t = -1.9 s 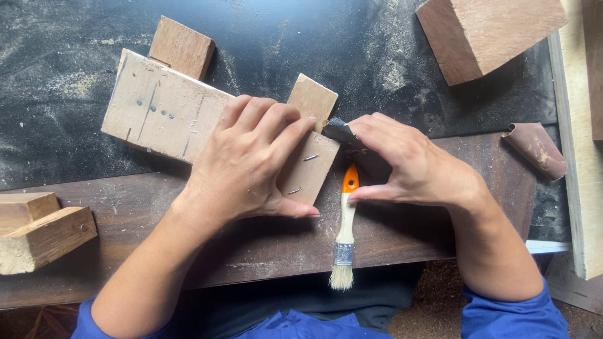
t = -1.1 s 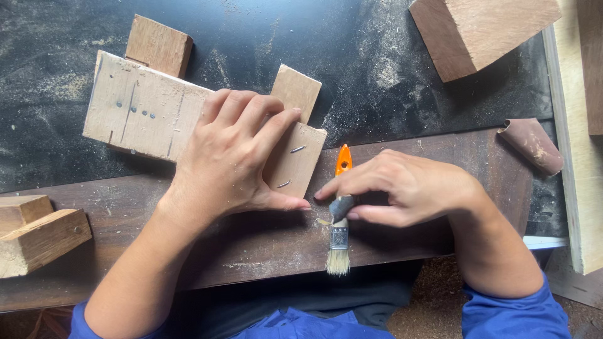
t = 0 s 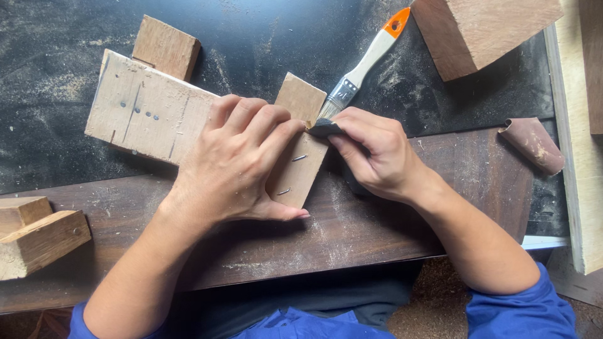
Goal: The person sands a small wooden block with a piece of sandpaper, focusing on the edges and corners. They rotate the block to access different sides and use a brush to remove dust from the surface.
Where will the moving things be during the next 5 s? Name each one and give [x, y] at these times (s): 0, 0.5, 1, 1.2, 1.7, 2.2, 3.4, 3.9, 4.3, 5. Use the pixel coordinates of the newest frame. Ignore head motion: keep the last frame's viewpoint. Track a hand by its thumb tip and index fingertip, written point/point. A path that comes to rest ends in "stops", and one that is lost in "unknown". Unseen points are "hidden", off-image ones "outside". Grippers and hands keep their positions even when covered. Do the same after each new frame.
wooden board with two nailed block legs: [193, 116] [201, 120] [197, 119] [202, 119] [200, 121] [199, 121] [201, 114] [205, 114] [205, 117] [206, 119]
dark sandpaper with yellow backing: [330, 132] [331, 137] [332, 133] [327, 133] [329, 138] [335, 142] [363, 161] [371, 184] stops
left hand: [309, 220]/[291, 119] [314, 221]/[295, 124] [313, 222]/[292, 121] [314, 220]/[295, 121] [311, 223]/[292, 127] [308, 225]/[294, 127] [312, 217]/[319, 134] [319, 220]/[326, 146] [316, 216]/[323, 149] [323, 215]/[325, 147]
right hand: [332, 138]/[322, 127] [337, 144]/[330, 134] [340, 138]/[334, 131] [339, 138]/[330, 133] [339, 144]/[332, 132] [352, 148]/[342, 144] [355, 167]/[339, 145] [352, 173]/[330, 170] [348, 169]/[323, 155] [355, 166]/[329, 151]

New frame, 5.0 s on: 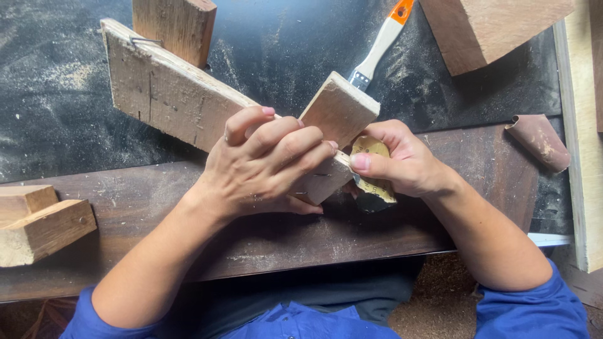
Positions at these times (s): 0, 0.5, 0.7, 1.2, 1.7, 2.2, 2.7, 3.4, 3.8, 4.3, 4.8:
dark sandpaper with yellow backing: [371, 177] [370, 179] [369, 178] [368, 163] [365, 176] [364, 178] [359, 180] [352, 183] [357, 179] [369, 179] [361, 176]
left hand: [326, 209]/[330, 140] [325, 206]/[330, 142] [325, 207]/[330, 144] [325, 214]/[331, 144] [327, 211]/[328, 142] [330, 212]/[329, 144] [324, 207]/[321, 140] [322, 212]/[328, 143] [332, 207]/[326, 140] [326, 204]/[320, 141] [322, 205]/[317, 138]
right hand: [359, 160]/[333, 145] [352, 164]/[333, 157] [351, 163]/[331, 154] [350, 171]/[329, 161] [349, 163]/[328, 153] [352, 165]/[337, 159] [349, 156]/[332, 150] [340, 158]/[321, 150] [343, 146]/[335, 162] [396, 110]/[366, 156] [347, 155]/[334, 164]

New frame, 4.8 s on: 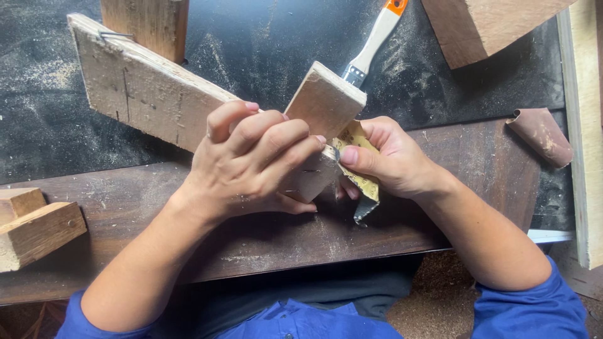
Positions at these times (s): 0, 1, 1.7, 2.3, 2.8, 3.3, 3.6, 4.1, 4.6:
wooden board with two nailed block legs: [191, 104] [200, 106] [199, 106] [198, 108] [200, 109] [189, 106] [190, 106] [186, 110] [189, 115]
dark sandpaper with yellow backing: [360, 172] [370, 181] [373, 186] [365, 184] [361, 183] [382, 178] [357, 161] [348, 166] [338, 170]
left hand: [319, 203]/[314, 134] [322, 211]/[324, 142] [325, 212]/[324, 142] [324, 211]/[322, 139] [324, 211]/[321, 142] [313, 208]/[311, 136] [314, 208]/[311, 138] [319, 202]/[295, 113] [316, 216]/[289, 117]
right hand: [345, 151]/[332, 160] [347, 166]/[326, 155] [346, 170]/[328, 162] [342, 160]/[329, 158] [338, 156]/[323, 155] [375, 159]/[390, 171] [361, 140]/[389, 122] [344, 145]/[325, 119] [334, 141]/[325, 125]

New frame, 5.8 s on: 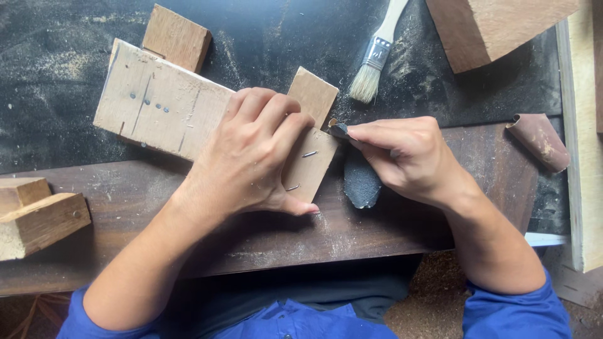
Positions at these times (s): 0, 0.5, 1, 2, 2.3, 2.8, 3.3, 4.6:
dark sandpaper with yellow backing: [358, 169] [354, 171] [355, 166] [346, 167] stops
right hand: [356, 143]/[348, 130] [354, 145]/[341, 137] [364, 144]/[353, 131] [345, 141]/[341, 126] [344, 141]/[339, 126] [353, 145]/[344, 131] stops

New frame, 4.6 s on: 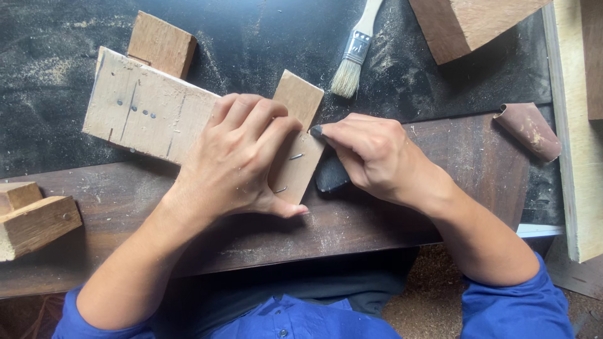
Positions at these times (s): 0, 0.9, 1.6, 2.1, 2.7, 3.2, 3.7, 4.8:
right hand: [335, 143]/[324, 130] [340, 147]/[328, 131] [338, 143]/[331, 130] [344, 139]/[338, 130] [340, 141]/[332, 132] [338, 142]/[331, 132] [336, 142]/[330, 130] [335, 141]/[330, 127]

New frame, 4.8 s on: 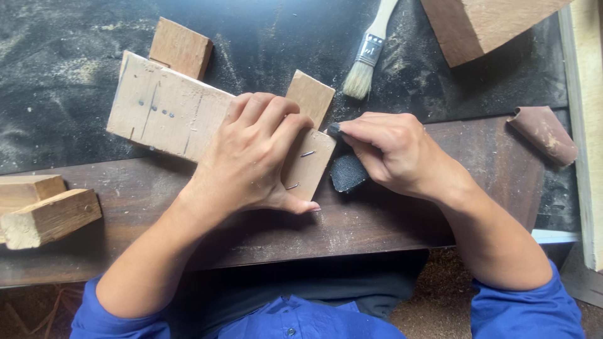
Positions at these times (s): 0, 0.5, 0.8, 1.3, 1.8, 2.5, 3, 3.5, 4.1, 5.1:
wooden board with two nailed block legs: [210, 114] [209, 115] [208, 114] [207, 116] [207, 114] [207, 114] [205, 111] [202, 99] [202, 95] [205, 100]
dark sandpaper with yellow backing: [346, 167] [348, 166] [343, 167] [353, 168] [353, 168] [345, 167] [373, 164] [385, 162] [356, 167] [354, 175]
left hand: [321, 213]/[297, 121] [322, 213]/[298, 121] [319, 216]/[299, 122] [320, 215]/[298, 121] [320, 213]/[298, 122] [318, 214]/[298, 122] [325, 204]/[297, 114] [322, 193]/[318, 126] [322, 200]/[318, 129] [325, 203]/[323, 128]
right hand: [347, 140]/[342, 126] [349, 140]/[342, 127] [343, 141]/[336, 128] [352, 139]/[344, 126] [357, 139]/[350, 128] [343, 141]/[337, 129] [372, 132]/[360, 122] [387, 131]/[400, 121] [352, 159]/[337, 141] [341, 136]/[325, 148]

